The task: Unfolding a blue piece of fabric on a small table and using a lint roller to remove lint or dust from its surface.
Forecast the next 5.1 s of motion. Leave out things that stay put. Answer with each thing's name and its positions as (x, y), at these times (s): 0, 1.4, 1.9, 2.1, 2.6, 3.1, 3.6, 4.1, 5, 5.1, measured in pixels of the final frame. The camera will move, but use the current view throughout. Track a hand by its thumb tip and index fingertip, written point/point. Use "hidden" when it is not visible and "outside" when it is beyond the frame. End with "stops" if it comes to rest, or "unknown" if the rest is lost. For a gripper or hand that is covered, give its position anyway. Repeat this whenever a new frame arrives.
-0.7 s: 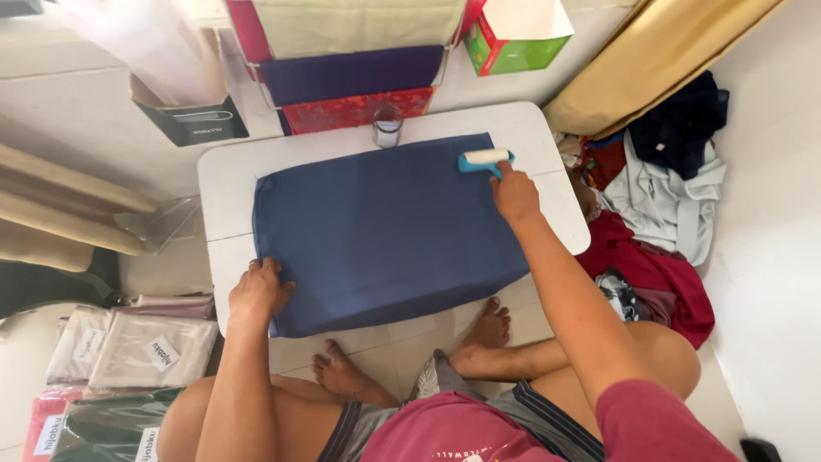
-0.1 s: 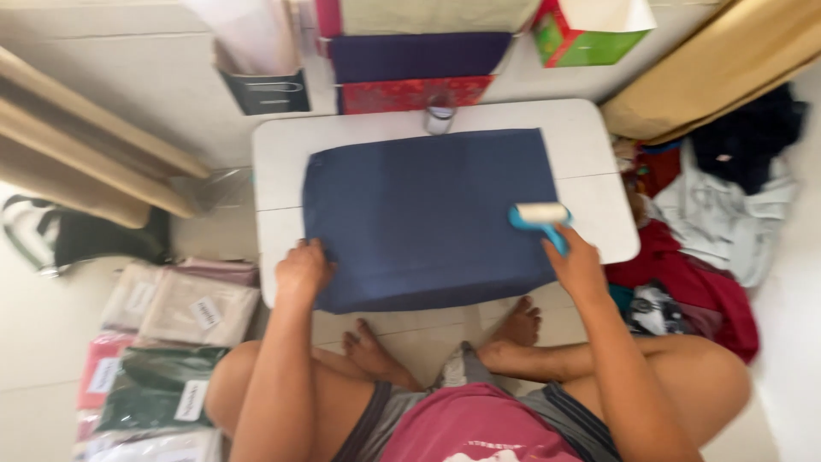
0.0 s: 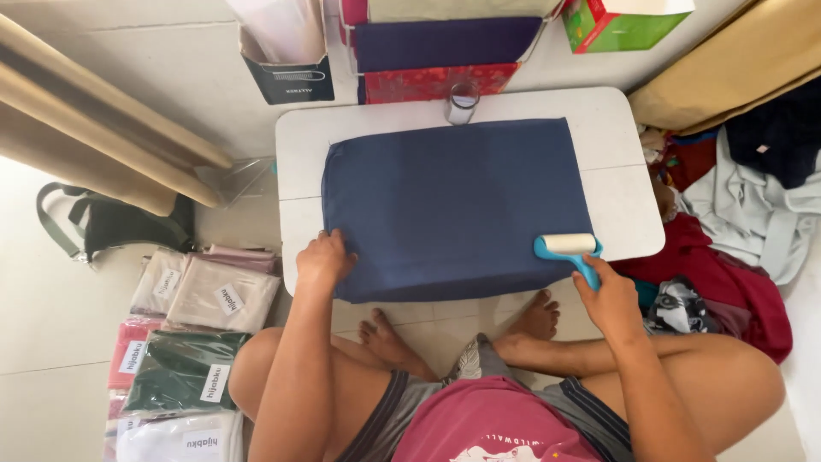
blue lint roller with white roll: (570, 250) (525, 282) (468, 181) (459, 144) (478, 235) (440, 224) (425, 140) (448, 279) (384, 156) (390, 192)
right hand: (577, 273)/(584, 259) (535, 309)/(536, 286) (476, 208)/(479, 188) (465, 168)/(471, 148) (483, 267)/(490, 243) (447, 252)/(450, 232) (426, 164)/(434, 144) (454, 310)/(457, 286) (385, 188)/(394, 164) (392, 225)/(400, 200)

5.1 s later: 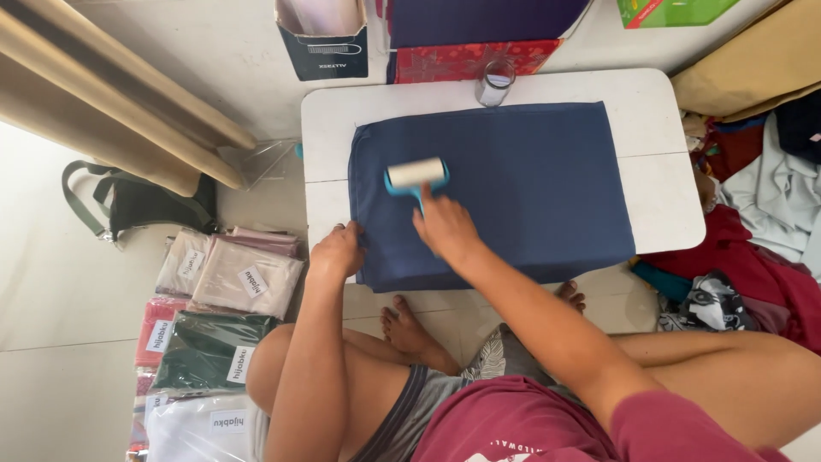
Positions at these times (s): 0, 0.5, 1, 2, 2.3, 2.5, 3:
blue lint roller with white roll: (417, 180) (411, 269) (361, 131) (583, 121) outside outside outside
left hand: (360, 251)/(357, 233) (360, 231)/(344, 223) (339, 226)/(322, 221) (417, 255)/(413, 216) (392, 192)/(381, 164) (387, 193)/(379, 167) (354, 185)/(346, 157)
right hand: (420, 215)/(429, 188) (422, 299)/(422, 272) (364, 158)/(370, 135) (625, 142)/(629, 115) outside outside (562, 87)/(569, 64)

